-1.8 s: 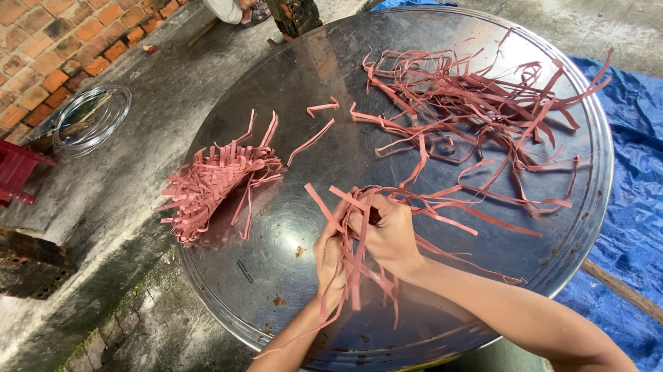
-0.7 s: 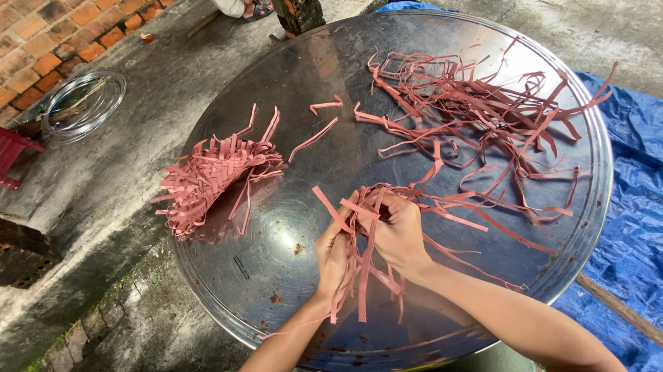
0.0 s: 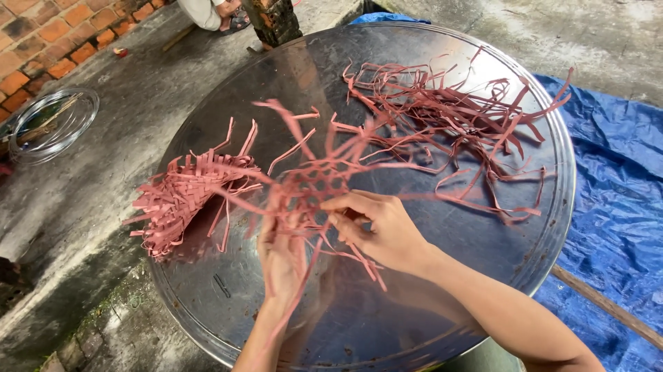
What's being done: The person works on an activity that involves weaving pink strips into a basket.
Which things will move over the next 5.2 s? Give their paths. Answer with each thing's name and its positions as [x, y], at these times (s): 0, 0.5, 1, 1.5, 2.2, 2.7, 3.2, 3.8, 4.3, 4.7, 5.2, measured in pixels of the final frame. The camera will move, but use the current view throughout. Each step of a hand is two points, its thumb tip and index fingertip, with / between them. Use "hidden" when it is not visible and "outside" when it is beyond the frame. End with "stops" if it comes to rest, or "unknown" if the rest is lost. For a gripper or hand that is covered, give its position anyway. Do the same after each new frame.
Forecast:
pink open-weave hexagonal basket piece: [311, 193] [297, 187] [318, 188] [322, 189] [327, 170] [317, 200] [321, 215] [337, 220] [339, 216] stops
left hand: [291, 221]/[277, 191] [274, 220]/[250, 199] [293, 225]/[276, 197] [295, 229]/[276, 202] [287, 223]/[282, 181] [325, 220]/[309, 208] [315, 225]/[288, 183] [336, 236]/[314, 185] [342, 228]/[325, 194] [333, 223]/[326, 188] [338, 228]/[343, 192]
right hand: [335, 217]/[322, 211] [344, 202]/[339, 198] [362, 185]/[348, 187] [354, 181]/[349, 192] [364, 172]/[355, 179] [361, 191]/[351, 201] [342, 196]/[342, 218] [347, 200]/[337, 192] [342, 200]/[354, 191] [337, 202]/[341, 201] [345, 202]/[347, 198]

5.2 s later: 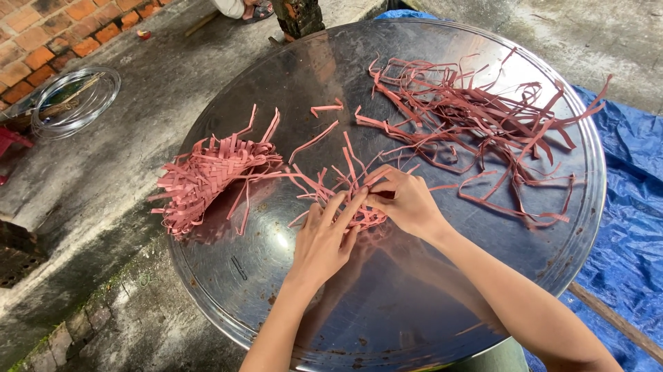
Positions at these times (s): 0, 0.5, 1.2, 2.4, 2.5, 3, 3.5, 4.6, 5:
left hand: [355, 226]/[365, 190] [353, 228]/[363, 189] [356, 223]/[361, 197] [357, 222]/[371, 197] [356, 223]/[370, 195] [354, 225]/[359, 193] [348, 224]/[352, 190] [361, 224]/[355, 198] [359, 222]/[357, 201]
right hand: [365, 200]/[368, 196] [390, 182]/[376, 162] [374, 192]/[369, 188] [377, 192]/[364, 190] [378, 196]/[366, 194] [370, 195]/[382, 164] [368, 187]/[367, 182] [387, 188]/[391, 158] [383, 192]/[389, 163]

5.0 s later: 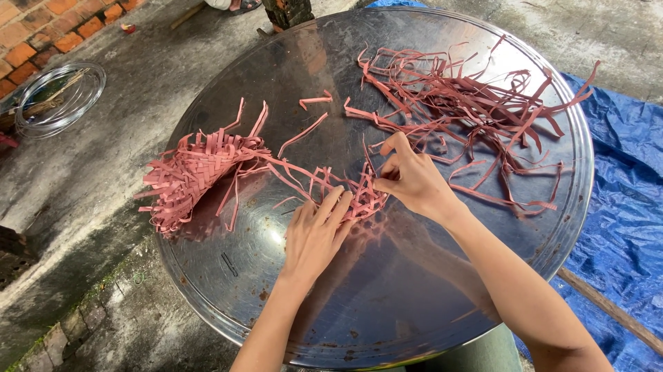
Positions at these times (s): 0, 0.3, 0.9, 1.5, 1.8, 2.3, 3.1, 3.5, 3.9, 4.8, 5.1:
pink open-weave hexagonal basket piece: [357, 200] [355, 201] [346, 207] [342, 209] [339, 205] [342, 207] [336, 205] [343, 209] [355, 213] stops
left hand: [352, 215]/[349, 194] [349, 214]/[345, 194] [354, 222]/[339, 189] [352, 217]/[336, 199] [352, 214]/[322, 193] [358, 221]/[338, 190] [338, 214]/[331, 182] [343, 207]/[345, 206] [350, 213]/[353, 214] [340, 207]/[339, 203] [338, 207]/[338, 202]
right hand: [376, 184]/[381, 155] [378, 186]/[379, 161] [355, 215]/[350, 197] [357, 208]/[345, 198] [355, 206]/[346, 197] [349, 204]/[343, 194] [345, 209]/[344, 184] [355, 200]/[352, 194] [352, 207]/[340, 200] [350, 204]/[352, 201] [356, 198]/[352, 201]

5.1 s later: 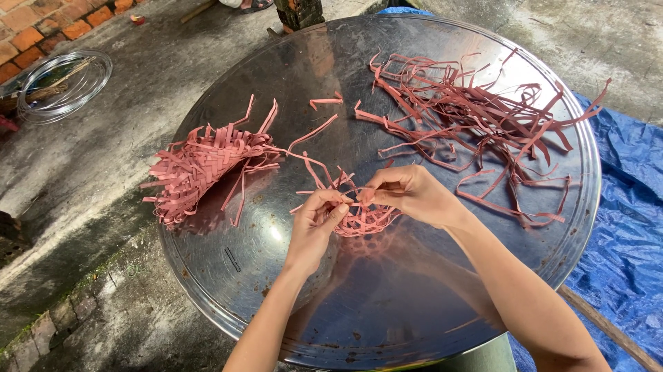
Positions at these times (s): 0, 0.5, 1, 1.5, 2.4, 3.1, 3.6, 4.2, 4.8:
pink open-weave hexagonal basket piece: [360, 214] [354, 216] [334, 192] [332, 186] [339, 180] [365, 199] [358, 201] [359, 197] [356, 192]
left hand: [345, 207]/[346, 202] [347, 207]/[339, 197] [308, 191]/[294, 179] [293, 185]/[280, 185] [339, 201]/[303, 174] [368, 220]/[360, 191] [364, 215]/[353, 186] [361, 212]/[351, 182] [365, 214]/[335, 181]
right hand: [365, 199]/[361, 201] [362, 202]/[341, 185] [391, 179]/[382, 182] [368, 193]/[367, 164] [362, 187]/[372, 156] [378, 175]/[378, 178] [377, 175]/[374, 184] [377, 172]/[372, 173] [395, 153]/[390, 154]

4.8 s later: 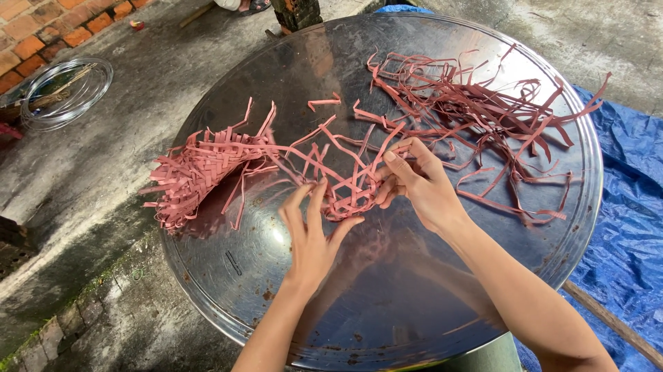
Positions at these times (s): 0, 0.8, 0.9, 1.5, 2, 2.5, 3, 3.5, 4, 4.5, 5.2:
pink open-weave hexagonal basket piece: [350, 194] [355, 195] [355, 195] [352, 197] [320, 179] [320, 189] [344, 151] [330, 194] [334, 196] [334, 192] [336, 204]
left hand: [360, 217]/[327, 184] [351, 206]/[334, 186] [353, 206]/[335, 186] [358, 211]/[335, 184] [329, 207]/[326, 203] [322, 225]/[345, 234] [301, 196]/[301, 184] [273, 203]/[292, 187] [297, 194]/[317, 187] [296, 190]/[322, 191] [293, 202]/[299, 196]
right hand: [388, 154]/[383, 155] [383, 159]/[381, 162] [384, 159]/[381, 161] [377, 168]/[375, 169] [363, 186]/[358, 188] [390, 223]/[381, 225] [407, 187]/[400, 185] [382, 208]/[379, 211] [387, 200]/[383, 206] [387, 200]/[384, 205] [391, 205]/[391, 211]

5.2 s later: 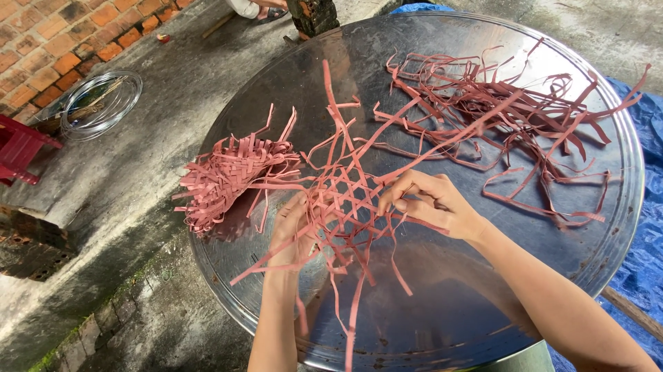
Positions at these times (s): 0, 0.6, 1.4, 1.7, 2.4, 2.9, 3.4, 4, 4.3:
pink open-weave hexagonal basket piece: [344, 204] [353, 203] [358, 214] [361, 220] [360, 212] [373, 181] [374, 209] stops
left hand: [303, 202]/[309, 196] [311, 205]/[320, 203] [323, 210]/[327, 196] [328, 218]/[329, 204] [320, 206]/[328, 196] [329, 201]/[339, 207] [385, 226]/[357, 208] [374, 223]/[366, 193] [373, 222]/[365, 197]
right hand: [396, 203]/[396, 209] [398, 197]/[398, 202] [399, 207]/[396, 214] [398, 206]/[397, 217] [399, 201]/[396, 210] [420, 154]/[416, 157] [387, 187]/[389, 191] stops

